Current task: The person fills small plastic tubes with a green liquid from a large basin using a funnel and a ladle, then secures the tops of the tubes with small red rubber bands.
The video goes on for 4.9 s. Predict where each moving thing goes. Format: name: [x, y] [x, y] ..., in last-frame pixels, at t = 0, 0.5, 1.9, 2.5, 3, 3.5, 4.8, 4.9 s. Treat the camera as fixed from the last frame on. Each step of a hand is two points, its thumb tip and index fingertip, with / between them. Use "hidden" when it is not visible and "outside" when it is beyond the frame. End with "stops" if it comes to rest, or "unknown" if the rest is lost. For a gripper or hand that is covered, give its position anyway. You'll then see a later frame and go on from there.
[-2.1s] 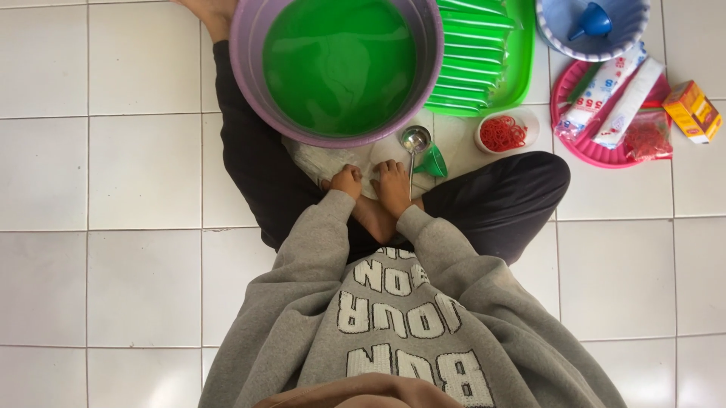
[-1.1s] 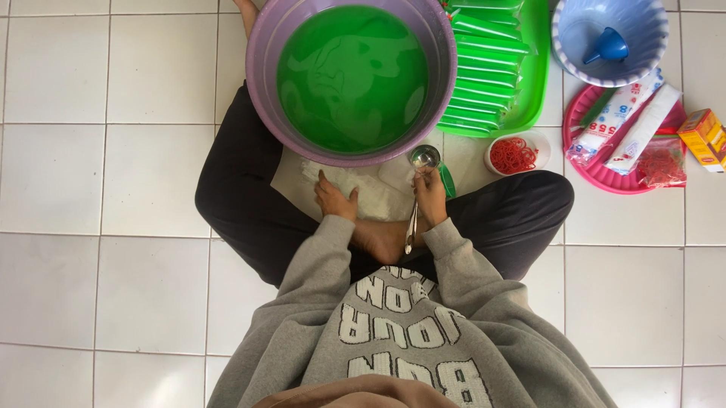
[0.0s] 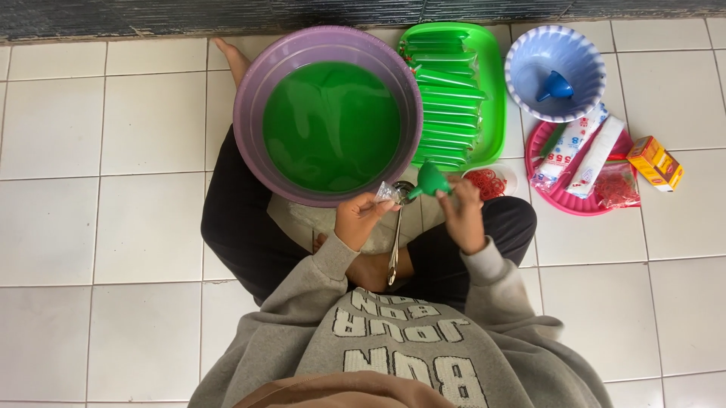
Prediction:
green plastic funnel: [430, 180] [424, 182] [426, 186] [405, 210] [380, 213] [349, 183] [360, 201] [359, 199]
metal ladle: [398, 224] [398, 224] [398, 224] [398, 224] [398, 224] [406, 202] [326, 97] [336, 84]
clear plastic tube: [386, 195] [392, 207] [392, 206] [378, 227] hidden hidden hidden hidden
left hand: [395, 201]/[394, 202] [403, 216]/[401, 212] [397, 215]/[397, 213] [392, 214]/[398, 200] [380, 216]/[349, 193] [358, 194]/[337, 174] [370, 221]/[356, 202] [369, 221]/[356, 201]
right hand: [439, 191]/[443, 191] [440, 199]/[442, 198] [438, 207]/[438, 204] [421, 227]/[416, 228] [415, 218]/[413, 211] [409, 230]/[410, 233] [352, 110]/[336, 104] [360, 99]/[346, 92]

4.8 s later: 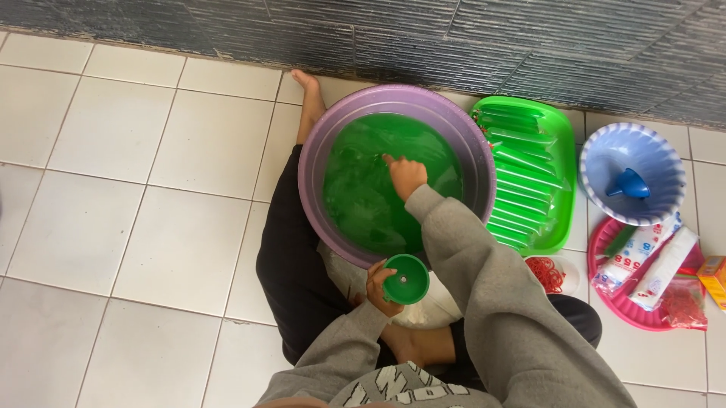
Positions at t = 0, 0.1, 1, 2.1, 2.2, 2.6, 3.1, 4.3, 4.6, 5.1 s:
green plastic funnel: [404, 279] [403, 276] [391, 252] [388, 251] [387, 246] [385, 220] [403, 228] [390, 270] [388, 268] [391, 261]
metal ladle: [382, 159] [395, 148] [411, 209] hidden hidden hidden hidden [399, 156] [378, 182] [416, 216]
left hand: [407, 297]/[394, 272] [405, 296]/[393, 270] [389, 257]/[379, 245] [388, 255]/[377, 247] [388, 252]/[375, 241] [392, 234]/[374, 216] [409, 244]/[392, 226] [388, 272]/[381, 257] [386, 274]/[379, 258] [394, 267]/[381, 249]
right hand: [400, 169]/[385, 159] [410, 160]/[397, 150] [425, 214]/[416, 212] [442, 145]/[440, 143] [445, 151]/[445, 155] [436, 175]/[433, 182] [426, 178]/[424, 184] [410, 167]/[403, 157] [394, 191]/[381, 181] [436, 205]/[434, 213]

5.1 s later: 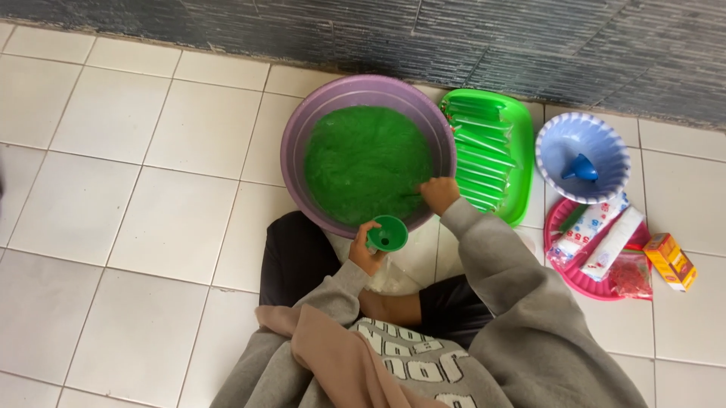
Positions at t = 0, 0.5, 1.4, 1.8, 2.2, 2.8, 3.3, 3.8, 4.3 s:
green plastic funnel: [387, 233] [390, 237] [386, 235] [390, 238] [389, 238] [381, 234] [377, 233] [368, 233] [376, 247]
metal ladle: [411, 192] [412, 140] [393, 201] [439, 172] [439, 153] [428, 182] [407, 221] [387, 210] [392, 147]
left hand: [390, 240]/[378, 222] [393, 244]/[384, 226] [393, 239]/[378, 224] [393, 241]/[379, 226] [393, 242]/[381, 227] [384, 242]/[375, 223] [379, 240]/[368, 224] [370, 240]/[360, 225] [379, 247]/[368, 238]
right hand: [430, 187]/[428, 195] [422, 152]/[423, 149] [419, 206]/[410, 204] [468, 185]/[462, 180] [457, 187]/[453, 172] [442, 207]/[442, 206] [415, 233]/[413, 226] [399, 229]/[390, 224] [396, 159]/[391, 152]

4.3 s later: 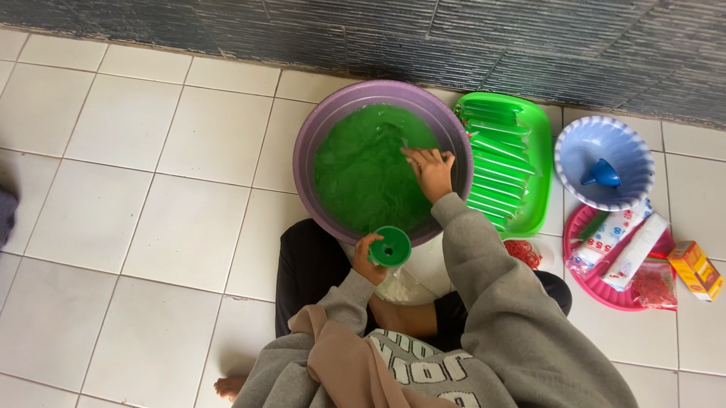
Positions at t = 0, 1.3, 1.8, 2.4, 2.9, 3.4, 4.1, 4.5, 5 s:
green plastic funnel: [389, 247] [379, 232] [383, 249] [392, 262] [384, 241] [380, 237] [398, 269] [398, 264] [389, 234]
metal ladle: [405, 146] [402, 224] [377, 188] [389, 151] [373, 192] [435, 199] [408, 151] [372, 180] [415, 214]
clear plastic tube: [395, 275] hidden [390, 275] [398, 293] [392, 269] [398, 282] [406, 301] [407, 296] [398, 264]
left hand: [392, 247]/[381, 239] [381, 241]/[369, 225] [383, 257]/[374, 241] [395, 263]/[383, 253] [385, 251]/[375, 235] [385, 241]/[367, 228] [401, 269]/[388, 260] [402, 262]/[390, 255] [392, 243]/[381, 226]
right hand: [408, 159]/[403, 152] [417, 236]/[408, 228] [391, 201]/[383, 194] [389, 153]/[383, 148] [382, 195]/[374, 191] [451, 212]/[447, 202] [413, 165]/[412, 157] [383, 192]/[376, 184] [430, 221]/[423, 215]

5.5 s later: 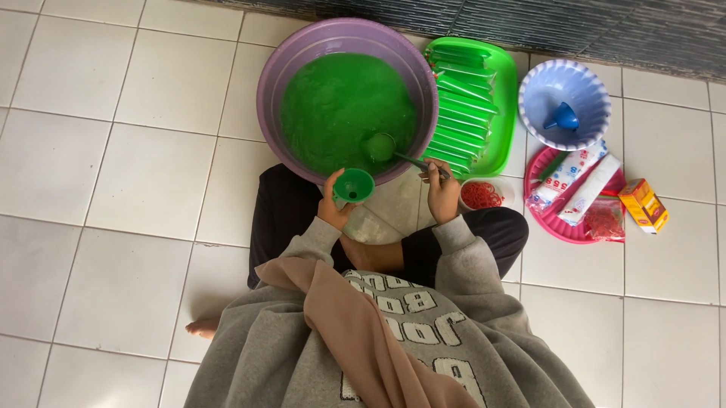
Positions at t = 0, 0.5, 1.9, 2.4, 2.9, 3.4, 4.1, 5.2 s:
green plastic funnel: [353, 186] [368, 193] [372, 155] [377, 166] [382, 175] [385, 174] [398, 148] [397, 143]
metal ladle: [406, 159] [425, 167] [470, 138] [421, 160] [434, 151] [467, 133] [510, 142] [514, 136]
clear plastic tube: [358, 214] [369, 221] [373, 190] [375, 197] [376, 204] [376, 205] [395, 181] [394, 178]
left hand: [358, 198]/[340, 169] [371, 207]/[353, 177] [369, 160]/[349, 123] [376, 172]/[358, 135] [380, 184]/[366, 147] [391, 189]/[374, 146] [404, 161]/[383, 112] [403, 155]/[381, 106]
right hand: [435, 164]/[426, 159] [463, 162]/[453, 166] [487, 180]/[484, 177] [429, 164]/[425, 163] [472, 151]/[462, 153] [527, 123]/[513, 129] [574, 130]/[548, 140] [584, 144]/[556, 150]

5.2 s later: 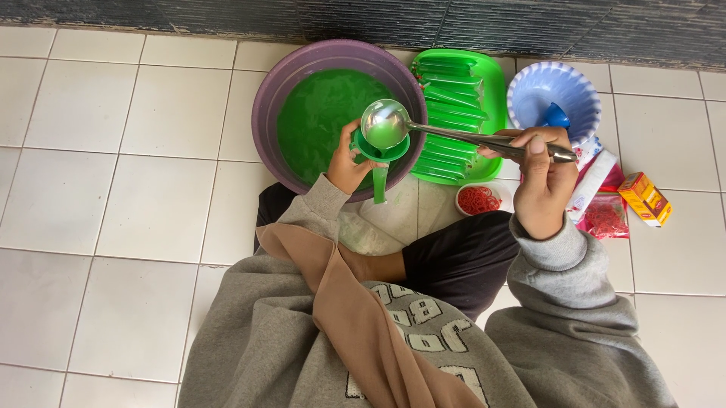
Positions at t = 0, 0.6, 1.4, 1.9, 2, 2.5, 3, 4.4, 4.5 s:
green plastic funnel: [380, 151] [372, 150] [376, 217] [381, 216] [381, 217] [389, 222] [424, 199] [424, 232] [424, 232]
metal ladle: [451, 134] [462, 125] [413, 155] [417, 242] [410, 244] [394, 246] stops
clear plastic tube: [380, 185] [378, 188] hidden hidden hidden hidden [381, 228] [420, 202] [421, 209]
left hand: [387, 162]/[362, 118] [380, 168]/[356, 125] [377, 223]/[363, 196] [379, 221]/[371, 200] [377, 221]/[370, 200] [376, 220]/[373, 204] [390, 219]/[380, 198] [433, 195]/[428, 186] [440, 194]/[435, 185]
right hand: [542, 138]/[519, 146] [548, 126]/[530, 131] [422, 203]/[412, 202] [430, 259]/[430, 259] [420, 261]/[418, 260] [409, 232]/[405, 233] [423, 213]/[431, 211] [427, 191]/[427, 186] [427, 189]/[427, 187]

